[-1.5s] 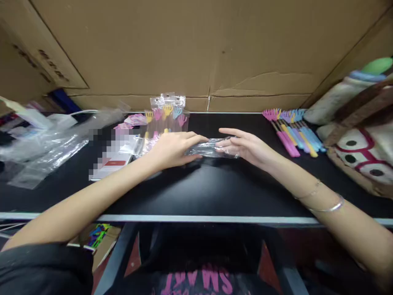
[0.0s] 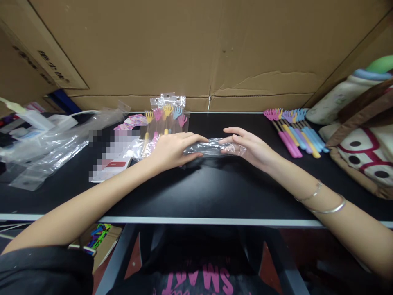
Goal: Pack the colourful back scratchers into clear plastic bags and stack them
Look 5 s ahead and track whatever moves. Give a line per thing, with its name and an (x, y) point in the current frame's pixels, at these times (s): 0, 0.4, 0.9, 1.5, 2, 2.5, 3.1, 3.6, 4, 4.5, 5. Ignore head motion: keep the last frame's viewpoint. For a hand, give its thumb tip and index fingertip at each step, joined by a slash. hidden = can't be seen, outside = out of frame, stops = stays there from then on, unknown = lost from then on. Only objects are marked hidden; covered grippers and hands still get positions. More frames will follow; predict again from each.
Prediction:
pink back scratcher: (281, 134) (281, 134) (281, 134) (276, 134) (256, 142) (253, 134) (274, 123) (273, 137) (270, 147) (258, 147) (250, 148)
right hand: (229, 137)/(225, 131) (231, 132)/(228, 130) (285, 113)/(282, 113) (271, 133)/(274, 129) (256, 143)/(251, 136) (248, 135)/(248, 134) (265, 118)/(263, 125) (263, 139)/(268, 135) (260, 151)/(262, 150) (249, 152)/(250, 150) (242, 154)/(241, 151)

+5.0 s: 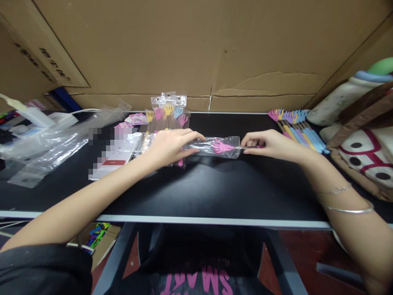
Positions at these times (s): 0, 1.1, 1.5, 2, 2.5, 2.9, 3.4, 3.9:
clear plastic bag: (206, 147) (204, 150) (204, 149) (207, 149) (208, 149) (208, 149) (210, 151) (213, 156)
pink back scratcher: (251, 147) (243, 148) (241, 148) (240, 149) (240, 146) (238, 149) (238, 149) (235, 153)
left hand: (198, 149)/(202, 139) (198, 151)/(203, 140) (199, 152)/(203, 140) (201, 153)/(206, 140) (201, 152)/(207, 139) (201, 152)/(208, 138) (201, 154)/(210, 142) (204, 161)/(213, 149)
right hand: (242, 154)/(242, 151) (236, 154)/(236, 151) (233, 153)/(235, 151) (229, 151)/(230, 150) (233, 146)/(231, 145) (228, 151)/(229, 150) (229, 150)/(229, 150) (224, 155)/(225, 155)

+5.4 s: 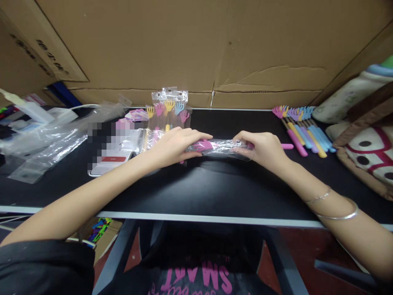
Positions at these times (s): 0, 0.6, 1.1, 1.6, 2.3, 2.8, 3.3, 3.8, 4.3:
pink back scratcher: (241, 146) (242, 146) (242, 146) (246, 144) (242, 146) (236, 144) (234, 143) (231, 149) (234, 142)
left hand: (201, 153)/(210, 138) (200, 158)/(207, 140) (200, 155)/(206, 136) (196, 147)/(204, 131) (197, 150)/(203, 131) (199, 147)/(202, 136) (196, 148)/(200, 138) (199, 151)/(204, 141) (194, 145)/(197, 129)
right hand: (233, 146)/(235, 144) (232, 148)/(239, 145) (230, 148)/(241, 144) (235, 147)/(247, 144) (231, 149)/(240, 144) (236, 152)/(236, 143) (240, 150)/(244, 148) (237, 154)/(236, 155) (241, 150)/(244, 146)

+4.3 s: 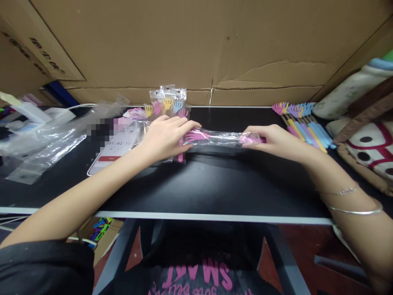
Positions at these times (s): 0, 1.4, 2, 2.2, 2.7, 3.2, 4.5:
clear plastic bag: (212, 139) (210, 141) (211, 146) (212, 142) (214, 140) (216, 128) (219, 126)
pink back scratcher: (233, 139) (226, 140) (222, 144) (225, 140) (228, 140) (229, 128) (224, 128)
left hand: (193, 143)/(196, 127) (191, 143)/(197, 131) (194, 147)/(203, 134) (192, 147)/(197, 129) (192, 144)/(194, 132) (188, 136)/(190, 125) (187, 125)/(185, 121)
right hand: (241, 147)/(244, 144) (239, 146)/(234, 141) (231, 150)/(226, 145) (237, 146)/(233, 141) (242, 144)/(244, 142) (255, 129)/(250, 122) (252, 127)/(251, 128)

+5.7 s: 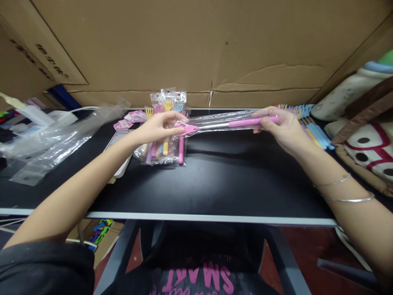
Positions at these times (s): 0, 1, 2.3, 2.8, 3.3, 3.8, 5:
clear plastic bag: (221, 123) (223, 129) (223, 124) (224, 120) (224, 123) (224, 123) (220, 150)
pink back scratcher: (228, 125) (224, 129) (226, 126) (225, 122) (226, 124) (226, 123) (219, 146)
left hand: (186, 130)/(186, 122) (184, 133)/(187, 127) (190, 135)/(189, 132) (189, 134)/(189, 127) (191, 135)/(191, 130) (190, 133)/(189, 126) (208, 119)/(208, 117)
right hand: (258, 118)/(254, 118) (251, 126)/(250, 130) (256, 116)/(253, 118) (251, 123)/(253, 113) (251, 128)/(254, 118) (262, 110)/(254, 115) (241, 172)/(225, 164)

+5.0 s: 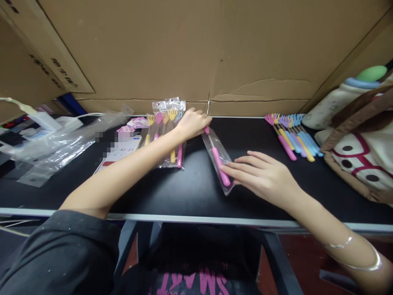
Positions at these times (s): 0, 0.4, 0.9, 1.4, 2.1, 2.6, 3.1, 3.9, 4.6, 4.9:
clear plastic bag: (216, 156) (212, 160) (210, 156) (209, 152) (210, 151) (216, 149) (213, 144) (211, 142) stops
pink back scratcher: (215, 152) (210, 157) (209, 156) (206, 155) (207, 155) (212, 155) (210, 149) (208, 148) stops
left hand: (206, 126)/(205, 124) (202, 132)/(206, 130) (209, 183)/(215, 185) (213, 185)/(208, 183) (209, 174)/(204, 176) (211, 170)/(209, 171) (211, 163)/(208, 163) (210, 163)/(207, 161) (197, 167)/(209, 160) (197, 170)/(209, 160)
right hand: (234, 176)/(219, 169) (222, 184)/(213, 175) (227, 182)/(225, 183) (222, 181)/(221, 181) (217, 171)/(219, 175) (214, 169)/(216, 168) (214, 161)/(218, 163) (215, 161)/(214, 163) (224, 174)/(211, 165) (224, 175)/(211, 164)

